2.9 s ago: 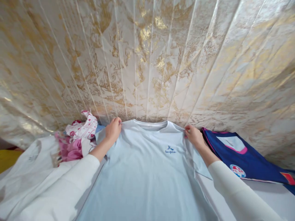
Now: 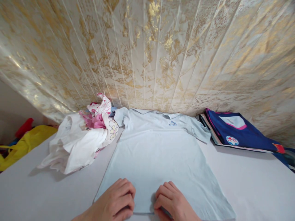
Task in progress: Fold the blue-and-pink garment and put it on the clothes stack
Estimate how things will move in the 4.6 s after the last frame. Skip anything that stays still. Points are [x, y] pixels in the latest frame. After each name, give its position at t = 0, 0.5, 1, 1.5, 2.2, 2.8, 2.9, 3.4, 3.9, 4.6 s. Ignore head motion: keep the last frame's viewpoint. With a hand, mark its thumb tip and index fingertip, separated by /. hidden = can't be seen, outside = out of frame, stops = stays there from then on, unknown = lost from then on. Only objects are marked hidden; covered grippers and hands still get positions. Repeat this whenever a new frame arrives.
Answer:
light blue T-shirt: [156, 157] [157, 157] [157, 157] [157, 158] [157, 154] [156, 154] [157, 155] [154, 155] [152, 157] [153, 140]
left hand: [134, 210]/[131, 215] [121, 180]/[129, 170] [131, 182]/[137, 162] outside/[184, 210] [201, 213]/[210, 201] [202, 190]/[201, 173] [204, 195]/[203, 178] [176, 198]/[183, 190] [166, 185]/[174, 178] [140, 118]/[142, 115]
right hand: [158, 205]/[158, 212] [159, 202]/[152, 198] [167, 191]/[160, 167] [184, 162]/[180, 149] [181, 150]/[179, 139] [184, 147]/[180, 138] [185, 150]/[181, 140] [174, 154]/[172, 142] [174, 152]/[175, 141] [174, 120]/[167, 114]

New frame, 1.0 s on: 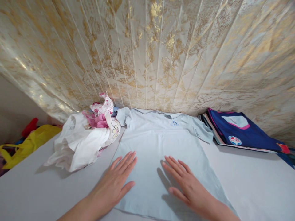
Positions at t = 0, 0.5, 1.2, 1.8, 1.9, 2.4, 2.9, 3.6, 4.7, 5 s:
light blue T-shirt: [159, 157] [159, 157] [159, 153] [158, 153] [159, 154] [156, 154] [153, 156] [155, 140] [157, 138] [157, 140]
left hand: [134, 180]/[140, 161] outside/[186, 208] [204, 212]/[212, 200] [204, 189]/[203, 172] [206, 194]/[205, 177] [178, 197]/[185, 188] [168, 183]/[176, 177] [142, 118]/[144, 114] [142, 111]/[140, 110] [142, 112]/[140, 112]
right hand: [169, 190]/[162, 166] [186, 161]/[182, 148] [183, 150]/[181, 139] [186, 147]/[181, 137] [186, 149]/[182, 139] [176, 153]/[173, 141] [176, 151]/[177, 141] [176, 120]/[169, 113] [177, 114]/[177, 117] [177, 119]/[177, 119]

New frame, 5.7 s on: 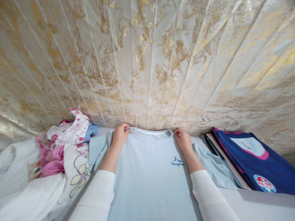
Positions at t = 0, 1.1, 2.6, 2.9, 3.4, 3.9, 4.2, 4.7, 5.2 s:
light blue T-shirt: [151, 176] [154, 175] [151, 173] [151, 173] [150, 175] [149, 176] [152, 170] stops
left hand: [131, 127]/[129, 127] [140, 149]/[138, 140] [169, 138]/[170, 133] [171, 139]/[170, 135] [176, 145]/[179, 140] [125, 146]/[124, 138] [141, 145]/[139, 138] [127, 130]/[125, 127] [129, 132]/[128, 129]
right hand: [178, 134]/[175, 133] [188, 147]/[188, 139] [191, 140]/[190, 140] [184, 154]/[181, 144] [190, 176]/[191, 161] [188, 177]/[191, 162] [178, 163]/[182, 151] [136, 157]/[136, 146] [136, 157]/[136, 146]

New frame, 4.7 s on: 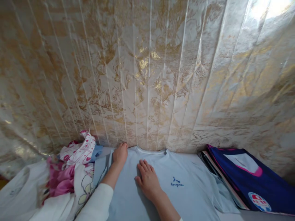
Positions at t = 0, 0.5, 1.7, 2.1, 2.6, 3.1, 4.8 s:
light blue T-shirt: [154, 189] [154, 190] [150, 192] [150, 192] [150, 198] [153, 207] hidden
left hand: [129, 149]/[127, 146] [131, 151]/[130, 148] [143, 165]/[143, 158] [146, 161]/[147, 154] [135, 174]/[133, 161] [129, 192]/[128, 176] unknown
right hand: [137, 177]/[137, 165] [137, 176]/[137, 165] [149, 168]/[149, 160] [152, 167]/[154, 158] [155, 164]/[160, 156] [180, 193]/[183, 178] unknown

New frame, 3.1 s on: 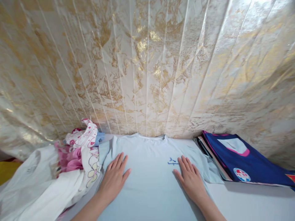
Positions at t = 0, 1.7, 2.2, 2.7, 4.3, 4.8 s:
light blue T-shirt: [151, 180] hidden hidden [152, 184] hidden [151, 219]

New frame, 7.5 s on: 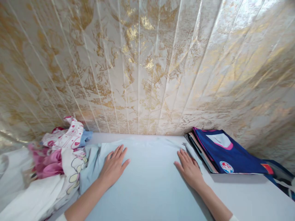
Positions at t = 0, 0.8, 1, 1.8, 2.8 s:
light blue T-shirt: [148, 180] [143, 194] [143, 191] outside [154, 220]
left hand: [129, 160]/[129, 149] [118, 180]/[119, 166] [121, 180]/[119, 164] [113, 220]/[117, 194] [121, 195]/[123, 175]
right hand: [175, 163]/[176, 153] [166, 167]/[169, 155] [167, 165]/[171, 154] [173, 207]/[174, 182] outside

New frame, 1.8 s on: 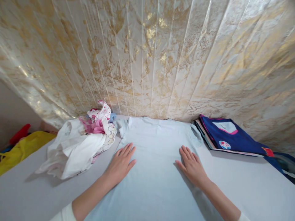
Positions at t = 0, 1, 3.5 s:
light blue T-shirt: [154, 167] [161, 165] [154, 156]
left hand: [135, 162]/[136, 150] [139, 151]/[139, 141] [141, 179]/[147, 164]
right hand: [174, 163]/[177, 151] [144, 183]/[141, 164] [170, 185]/[165, 167]

